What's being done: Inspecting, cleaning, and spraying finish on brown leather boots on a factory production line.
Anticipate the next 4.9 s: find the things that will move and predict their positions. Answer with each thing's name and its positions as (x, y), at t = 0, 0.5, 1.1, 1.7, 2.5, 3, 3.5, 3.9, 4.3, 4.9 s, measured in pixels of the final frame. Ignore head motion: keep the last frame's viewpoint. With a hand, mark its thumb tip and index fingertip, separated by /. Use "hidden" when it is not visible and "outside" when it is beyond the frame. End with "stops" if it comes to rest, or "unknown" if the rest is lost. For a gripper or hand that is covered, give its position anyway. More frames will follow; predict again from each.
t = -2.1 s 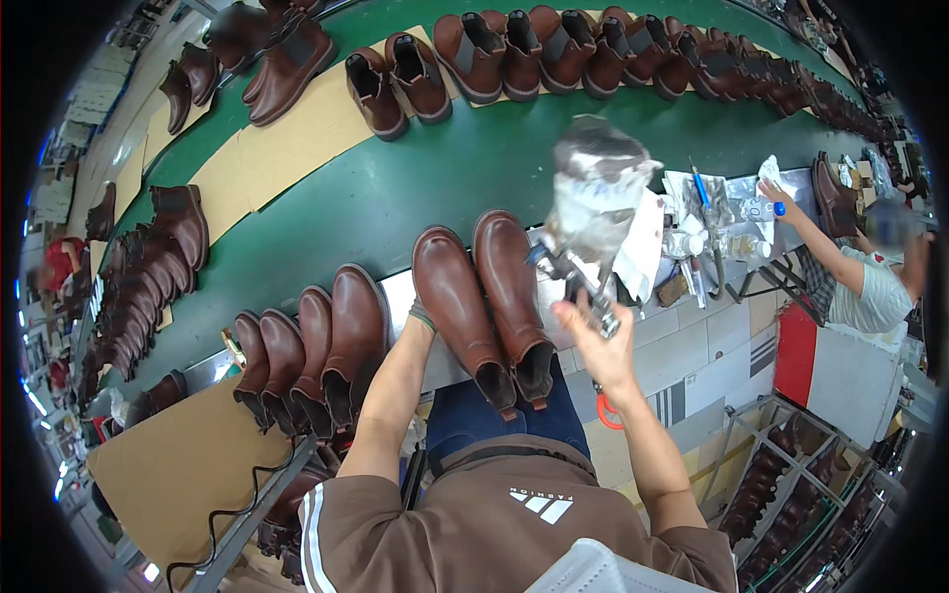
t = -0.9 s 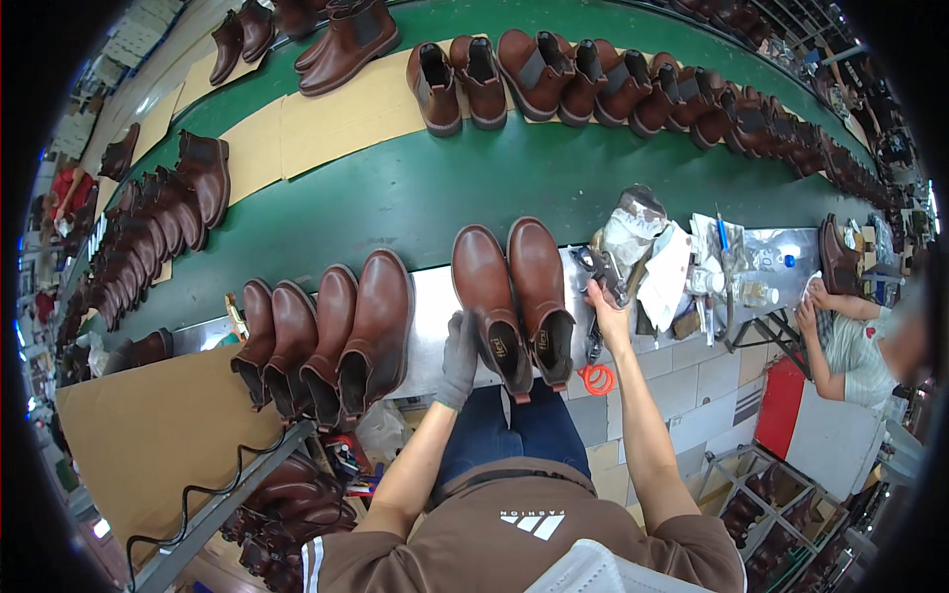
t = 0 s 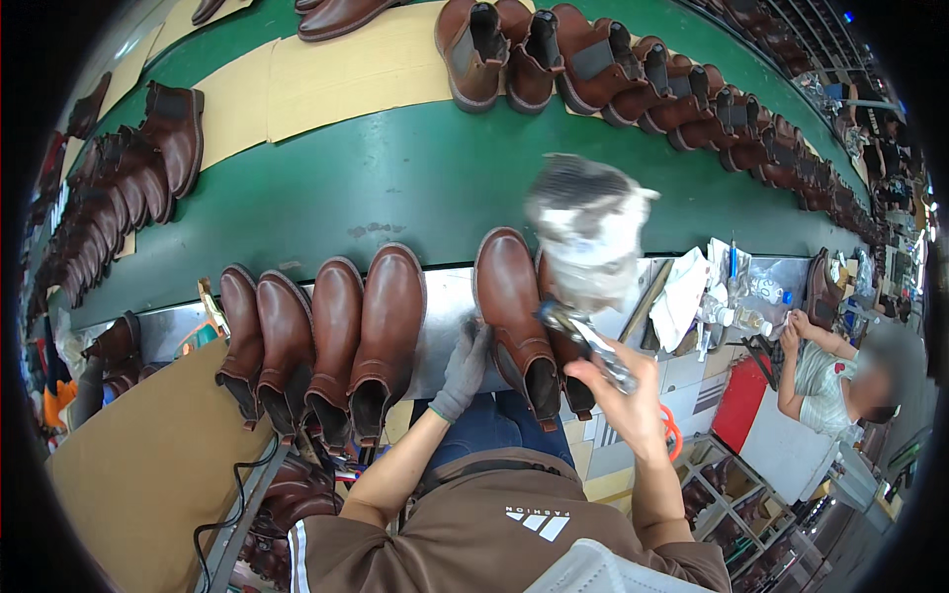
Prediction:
spray gun with plastic-wrapped cup: (587, 274) (665, 281) (640, 266) (635, 252) (740, 376) (725, 393) (717, 335) (628, 278) stops
brown leather ankle boot: (515, 319) (505, 317) (495, 302) (536, 293) (535, 296) (531, 287) (506, 300) (514, 326) (431, 303) (112, 277)
brown leather ankle boot: (565, 341) (559, 313) (547, 300) (581, 268) (581, 270) (578, 262) (552, 283) (550, 300) stops
left hand: (483, 332)/(482, 320) (465, 332)/(471, 323) (473, 332)/(479, 319) (505, 326)/(569, 285) (504, 332)/(564, 286) (499, 320)/(558, 282) (493, 338)/(513, 307) (515, 402)/(470, 358) (352, 306)/(360, 304) (146, 264)/(137, 282)
right hand: (570, 369)/(587, 338) (626, 319)/(625, 330) (587, 335)/(577, 317) (600, 284)/(596, 286) (669, 435)/(692, 403) (647, 448)/(672, 415) (636, 384)/(656, 354) (593, 314)/(591, 305) (624, 300)/(645, 282) (655, 335)/(673, 320)

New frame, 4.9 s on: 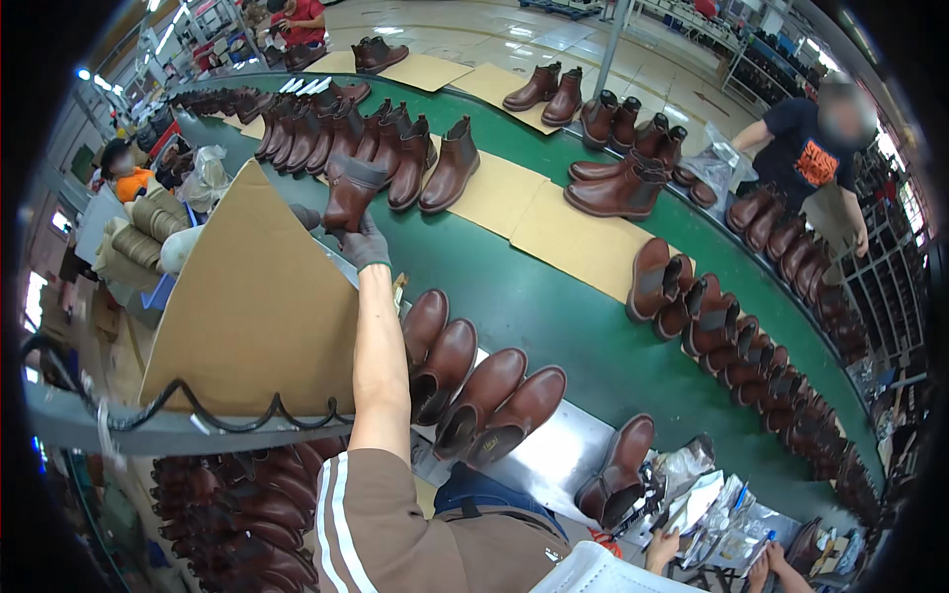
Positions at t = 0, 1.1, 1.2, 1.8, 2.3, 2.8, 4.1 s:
brown leather ankle boot: (353, 193) (440, 215) (498, 240) (569, 420) (581, 399) (591, 404) (588, 403)
pointed wooden stick: hidden (729, 482) (741, 447) (598, 440) (590, 417) (596, 417) (606, 422)
left hand: (383, 220)/(361, 219) (405, 220)/(408, 214) (459, 236)/(464, 222) (608, 388)/(594, 392) (613, 389)/(613, 377) (631, 372)/(622, 384) (624, 369)/(620, 378)
right hand: (663, 542)/(681, 537) (718, 492)/(721, 475) (735, 459)/(724, 442) (586, 458)/(578, 449) (588, 428)/(573, 429) (597, 424)/(591, 434) (605, 433)/(605, 438)

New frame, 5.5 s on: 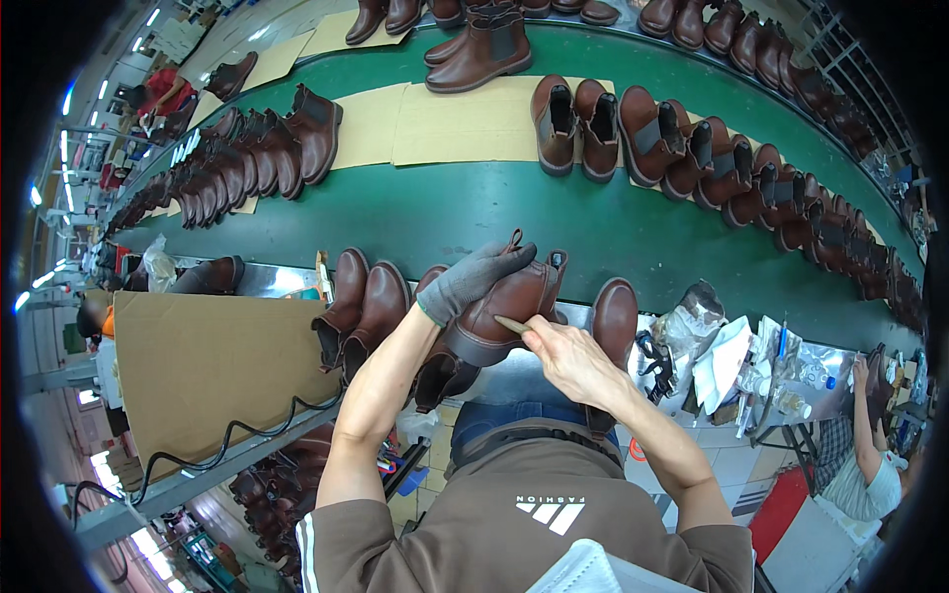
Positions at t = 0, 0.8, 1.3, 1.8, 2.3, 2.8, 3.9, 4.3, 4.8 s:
brown leather ankle boot: (501, 308) (503, 309) (504, 312) (503, 310) (505, 308) (504, 311) (506, 313) (509, 315) (529, 333)
pointed wooden stick: (516, 328) (507, 321) (508, 324) (509, 322) (510, 323) (508, 327) (516, 336) (512, 336) (740, 386)
left hand: (531, 251)/(538, 262) (536, 251)/(537, 263) (531, 256)/(535, 266) (530, 256)/(539, 261) (532, 253)/(539, 259) (531, 254)/(538, 265) (534, 253)/(538, 269) (535, 255)/(542, 268) (499, 319)/(508, 305)
right hand: (529, 336)/(540, 338) (521, 327)/(529, 335) (520, 325)/(532, 333) (521, 326)/(535, 333) (522, 328)/(534, 336) (523, 330)/(535, 338) (530, 337)/(539, 344) (524, 336)/(536, 344) (722, 394)/(733, 381)

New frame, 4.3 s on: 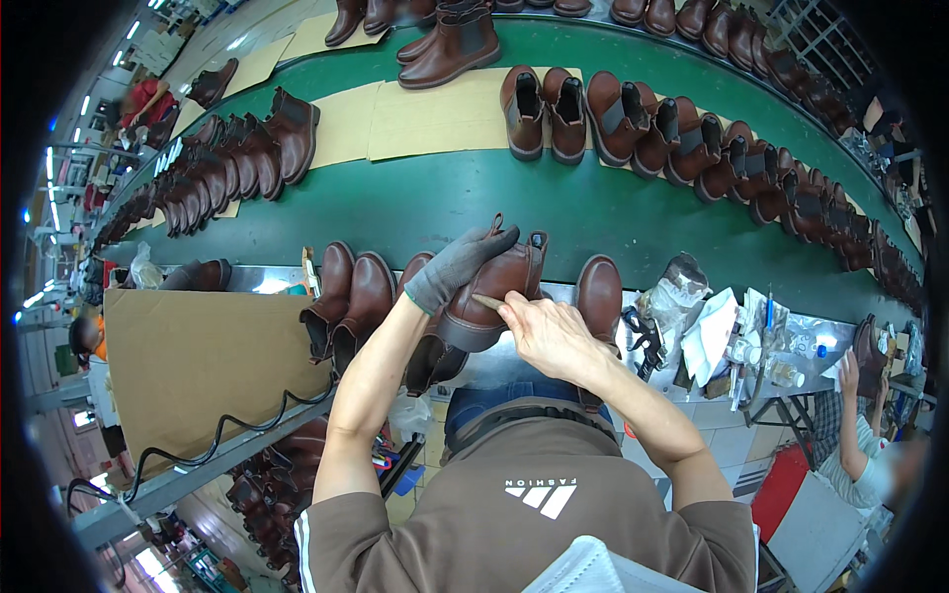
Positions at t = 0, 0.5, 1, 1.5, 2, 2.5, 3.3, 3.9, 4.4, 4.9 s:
brown leather ankle boot: (491, 292) (512, 308) (529, 318) (509, 335) (519, 365) (513, 354) (471, 386) (491, 398) stops
brown leather ankle boot: (598, 308) (598, 308) (598, 308) (604, 348) (640, 387) (612, 345) (591, 327) stops
pointed wooden stick: (494, 304) (728, 351) (709, 349) (689, 346) (689, 346) (689, 346) (689, 346) (689, 346) hidden hidden
white cloth: (709, 335) (709, 335) (709, 335) (709, 335) (709, 335) (709, 335) (703, 317) (688, 331) stops
brown touch-up pen: hidden hidden hidden hidden hidden hidden hidden (733, 360) (769, 342) (557, 401)
small stained white scrap: hidden hidden hidden hidden hidden hidden (739, 330) (739, 330) (775, 275) (507, 330)
left hand: (513, 231)/(521, 244) (481, 295)/(489, 282) (513, 311)/(493, 289) (507, 311)/(514, 294) (558, 356)/(557, 320) (520, 318)/(540, 312) (480, 356)/(488, 316) (494, 333)/(504, 301) (498, 327)/(507, 313) (481, 350)/(491, 330)
right hand: (507, 310)/(519, 318) (711, 364)/(721, 351) (652, 332)/(672, 315) (601, 328)/(614, 289) (674, 358)/(628, 326) (603, 321)/(641, 279) (681, 356)/(693, 342) (723, 362)/(735, 359) (753, 372)/(762, 359) (566, 432)/(569, 402)

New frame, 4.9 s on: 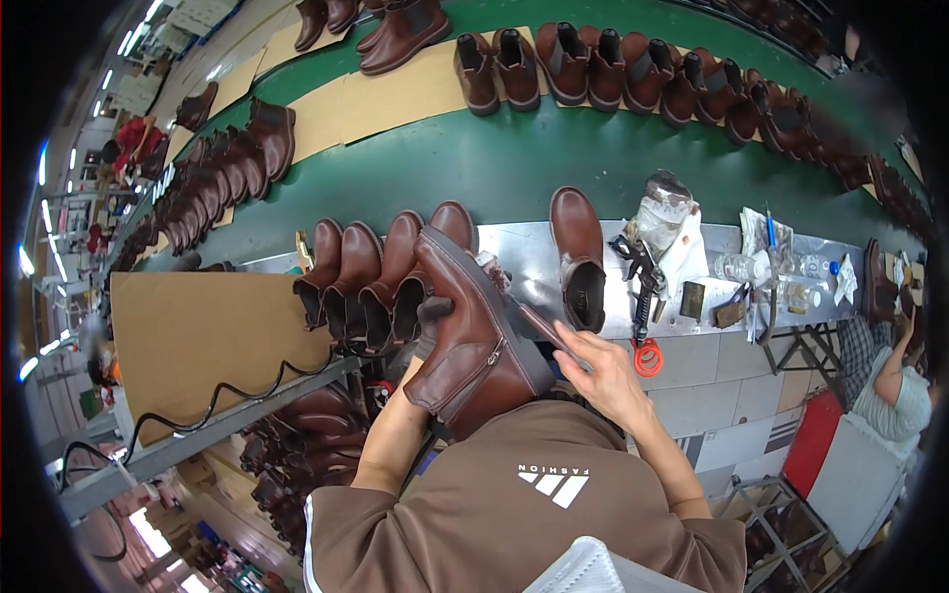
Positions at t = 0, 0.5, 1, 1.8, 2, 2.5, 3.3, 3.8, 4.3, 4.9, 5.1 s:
brown leather ankle boot: (474, 338) (466, 339) (466, 339) (467, 340) (467, 340) (468, 340) (470, 339) (469, 339) (470, 339) (465, 318) (462, 309)
brown touch-up pen: (546, 329) (516, 335) (515, 337) (520, 339) (520, 339) (519, 338) (518, 336) (519, 335) (557, 331) (765, 272) (785, 274)
small stained white scrap: (494, 273) (489, 277) (486, 277) (484, 278) (484, 278) (484, 277) (485, 276) (483, 275) (480, 271) (782, 197) (799, 230)
left hand: (464, 288)/(474, 270) (446, 302)/(470, 275) (462, 303)/(477, 282) (453, 303)/(481, 273) (444, 302)/(479, 270) unknown
right hand: (560, 362)/(559, 329) (538, 375)/(532, 343) (541, 376)/(533, 347) (546, 377)/(539, 348) (545, 375)/(538, 348) (545, 377)/(538, 348) (544, 376)/(538, 344) (544, 375)/(539, 346) (582, 365)/(576, 336) (751, 299)/(772, 281) (777, 299)/(793, 290)

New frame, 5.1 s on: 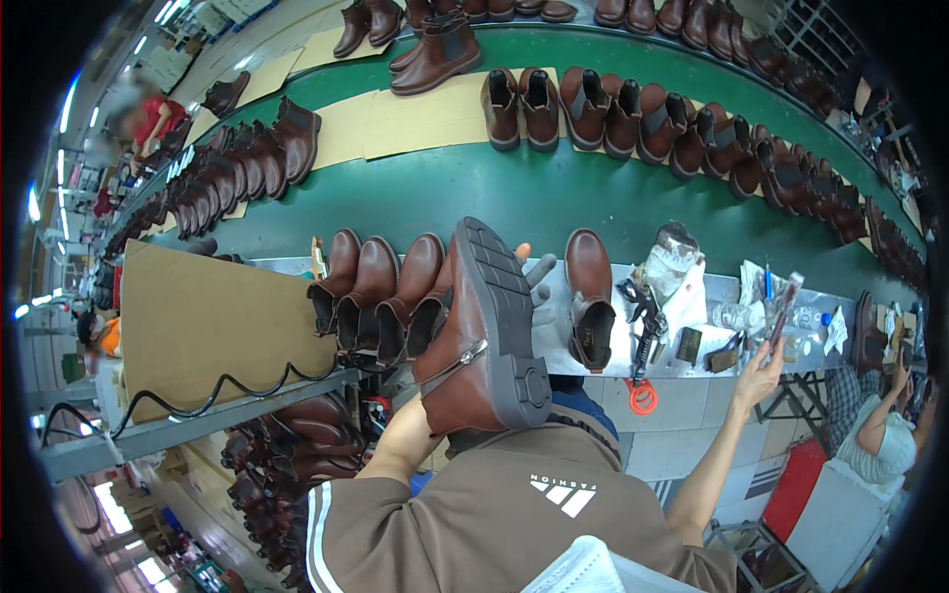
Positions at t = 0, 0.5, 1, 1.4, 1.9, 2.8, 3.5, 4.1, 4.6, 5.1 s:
spray gun with plastic-wrapped cup: (658, 282) (658, 282) (658, 282) (658, 282) (658, 282) (661, 281) (656, 298) (621, 257) (689, 274) (676, 274)
brown leather ankle boot: (479, 334) (481, 337) (486, 338) (494, 336) (506, 335) (516, 316) (517, 298) (510, 299) (498, 311) (492, 318)
small stained white scrap: (795, 282) (748, 280) stops
left hand: (471, 260)/(522, 248) (492, 274)/(521, 252) (536, 335)/(529, 277) (521, 315)/(530, 276) (498, 297)/(523, 268) (516, 298)/(530, 277) (518, 280)/(529, 268) (508, 285)/(522, 271) (486, 293)/(495, 260) (494, 300)/(500, 301)
right hand: (769, 346)/(785, 338) (750, 328)/(770, 318) (623, 355)/(629, 335) (523, 412)/(549, 337) (537, 405)/(552, 334) (631, 324)/(636, 320) (631, 402)/(644, 359) (604, 369)/(624, 313) (649, 351)/(655, 328) (639, 319)/(683, 305)

